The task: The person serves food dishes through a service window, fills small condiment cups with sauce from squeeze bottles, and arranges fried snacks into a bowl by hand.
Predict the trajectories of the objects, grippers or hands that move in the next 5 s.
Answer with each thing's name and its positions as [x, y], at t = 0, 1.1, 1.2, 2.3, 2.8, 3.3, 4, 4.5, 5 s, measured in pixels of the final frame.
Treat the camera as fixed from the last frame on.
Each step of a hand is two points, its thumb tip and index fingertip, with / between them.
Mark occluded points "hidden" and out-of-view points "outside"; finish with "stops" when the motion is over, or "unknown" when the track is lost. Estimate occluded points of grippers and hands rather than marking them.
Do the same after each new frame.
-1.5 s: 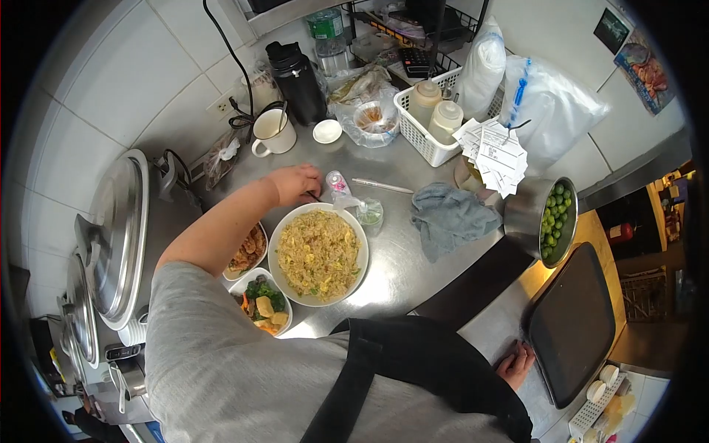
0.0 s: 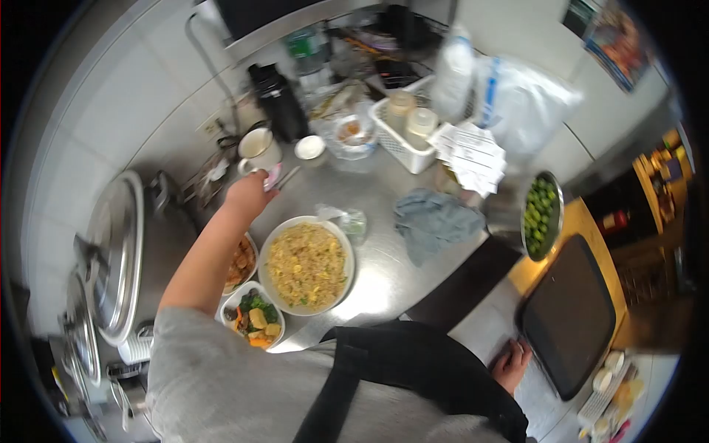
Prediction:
gray cloth: [435, 221] [435, 210] [454, 217] [422, 234] stops
left hand: [276, 191]/[267, 178] [436, 220]/[429, 194] [460, 233]/[455, 210] [382, 199]/[375, 166] [521, 312]/[525, 293] [530, 299]/[529, 287] [529, 294]/[526, 285] [527, 289]/[522, 280] [528, 314]/[542, 299]
right hand: [510, 353]/[513, 339] [518, 382]/[519, 375] [518, 382]/[519, 375] [517, 386]/[525, 377] [570, 439]/[564, 439] [598, 370]/[618, 367] [590, 386]/[606, 376] [598, 386]/[600, 386] [582, 398]/[588, 393]

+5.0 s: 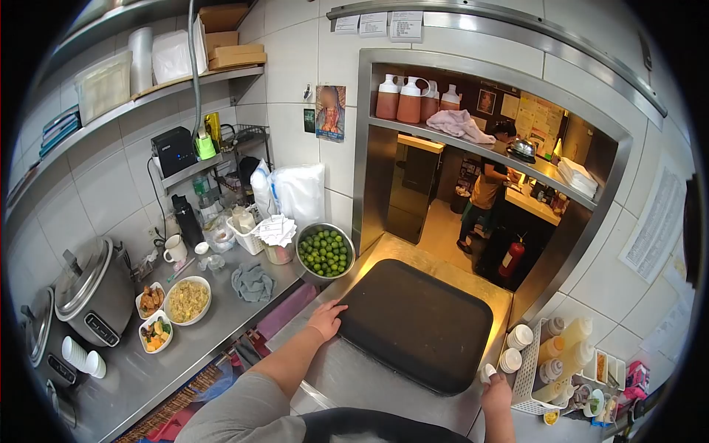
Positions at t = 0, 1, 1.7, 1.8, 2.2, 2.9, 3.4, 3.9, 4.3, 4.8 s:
black serving tray: [414, 326] [414, 326] [414, 326] [414, 326] [414, 326] [414, 326] [414, 326] [420, 322] [414, 310] [414, 311]
small white condiment cup: [489, 373] [476, 388] stops
small white condiment cup: hidden [508, 359] [506, 382] stops
small white condiment cup: hidden hidden hidden hidden hidden hidden [499, 407] [487, 436] stops
left hand: [338, 317]/[345, 302] [337, 311]/[342, 298] [336, 311]/[341, 299] [336, 311]/[342, 299] [336, 312]/[342, 299] [335, 310]/[342, 300] [334, 310]/[343, 298] [439, 380]/[446, 373] [452, 383]/[466, 368] [484, 385]/[499, 367]
right hand: [486, 382]/[492, 374] [496, 372]/[503, 361] [504, 384]/[509, 379] [500, 392]/[503, 388] [509, 374]/[519, 360] [509, 376]/[515, 370] [494, 417]/[498, 416] [539, 401]/[553, 391] [541, 371]/[563, 364] [549, 360]/[572, 355]

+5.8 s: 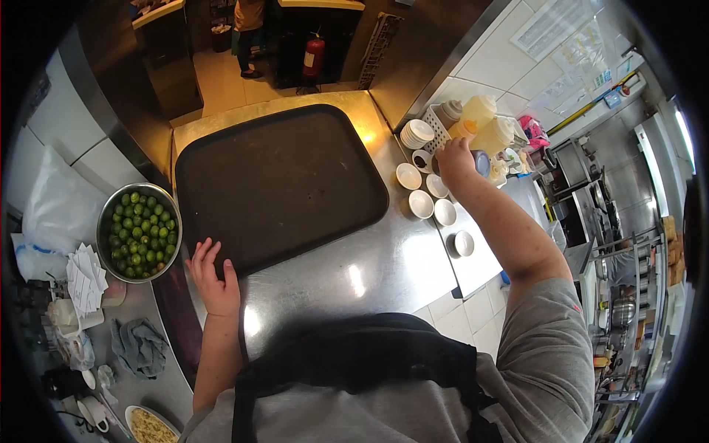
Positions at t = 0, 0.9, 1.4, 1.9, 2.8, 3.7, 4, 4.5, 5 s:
squeeze bottle of dark sauce: [471, 163] [497, 160] [477, 162] stops
large squeeze bottle of brown sauce: [495, 135] [495, 135] [495, 135] [526, 133] [489, 166] [484, 209] [509, 211] [509, 139] [497, 142]
left hand: [224, 259]/[217, 241] [223, 259]/[219, 242] [220, 259]/[215, 242] [225, 256]/[217, 243] [223, 257]/[216, 243] [222, 258]/[218, 245] [222, 259]/[216, 246] [213, 284]/[200, 275] [210, 289]/[196, 285]
right hand: [449, 164]/[447, 152] [489, 157]/[514, 141] [480, 154]/[501, 143] [535, 123]/[561, 114] [467, 186]/[454, 165] [471, 206]/[476, 183] [507, 203]/[523, 178] [507, 132]/[521, 118] [478, 128]/[479, 130]

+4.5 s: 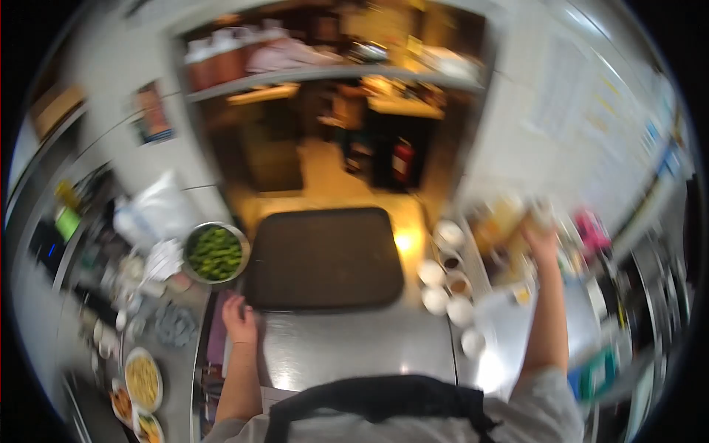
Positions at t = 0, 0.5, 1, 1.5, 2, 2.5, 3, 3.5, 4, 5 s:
right hand: [523, 227]/[543, 211] [514, 230]/[517, 232] [510, 234]/[513, 232] [526, 227]/[529, 223] [506, 197]/[504, 194] [443, 259]/[445, 258] [437, 262]/[436, 260] [436, 267]/[434, 267] [438, 292]/[436, 291] [466, 348]/[475, 345]

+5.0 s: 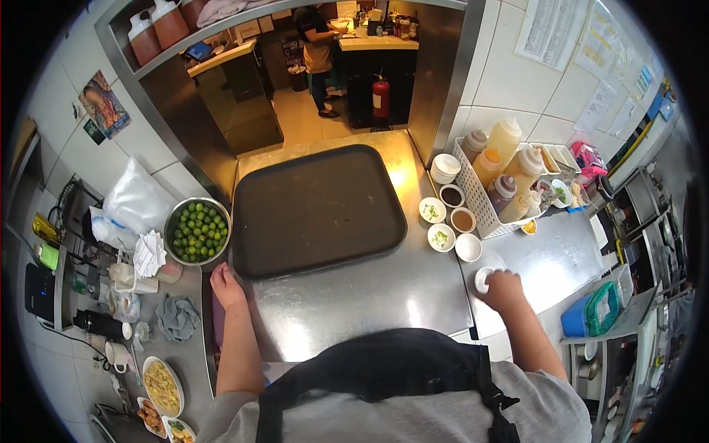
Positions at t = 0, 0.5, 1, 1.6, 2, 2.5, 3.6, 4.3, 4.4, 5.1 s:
small white condiment cup: [484, 280] [450, 162] stops
squeeze bottle of gray-brown sauce: [473, 145] [473, 145] [474, 146] [487, 128] [523, 261] [513, 281] [503, 259] [503, 254] [504, 255] [509, 129]
right hand: [481, 288]/[489, 283] [459, 171]/[459, 170] [477, 135]/[492, 137] [489, 135]/[507, 111] [519, 273]/[538, 242] [522, 288]/[539, 258] [500, 278]/[518, 243] [509, 261]/[501, 241] [511, 264]/[503, 242] [503, 136]/[520, 115]

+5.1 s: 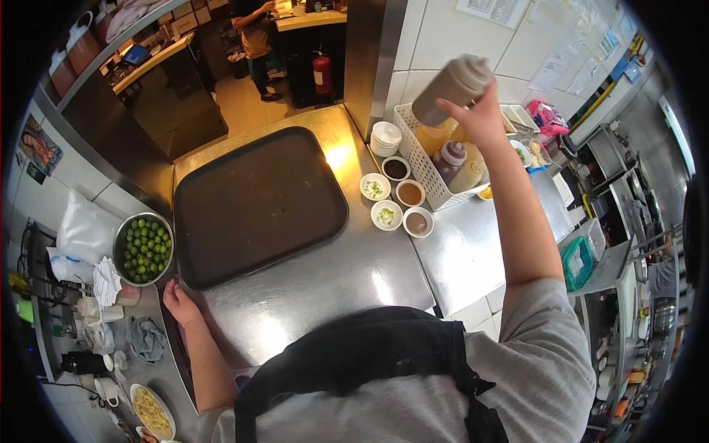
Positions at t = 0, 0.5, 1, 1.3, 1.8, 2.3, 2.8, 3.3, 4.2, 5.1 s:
squeeze bottle of gray-brown sauce: [451, 91] [415, 115] stops
large squeeze bottle of orange sauce: hidden hidden [454, 92] [519, 84] [543, 252] [524, 257] [519, 246] [494, 227] [431, 196] [432, 202]
right hand: [443, 99]/[463, 74] [420, 105]/[436, 92] [456, 88]/[482, 66] [533, 69]/[574, 38] [585, 236]/[606, 224] [568, 251]/[580, 255] [548, 234]/[575, 234] [474, 229]/[521, 217] [427, 206]/[403, 170] [432, 208]/[407, 173]

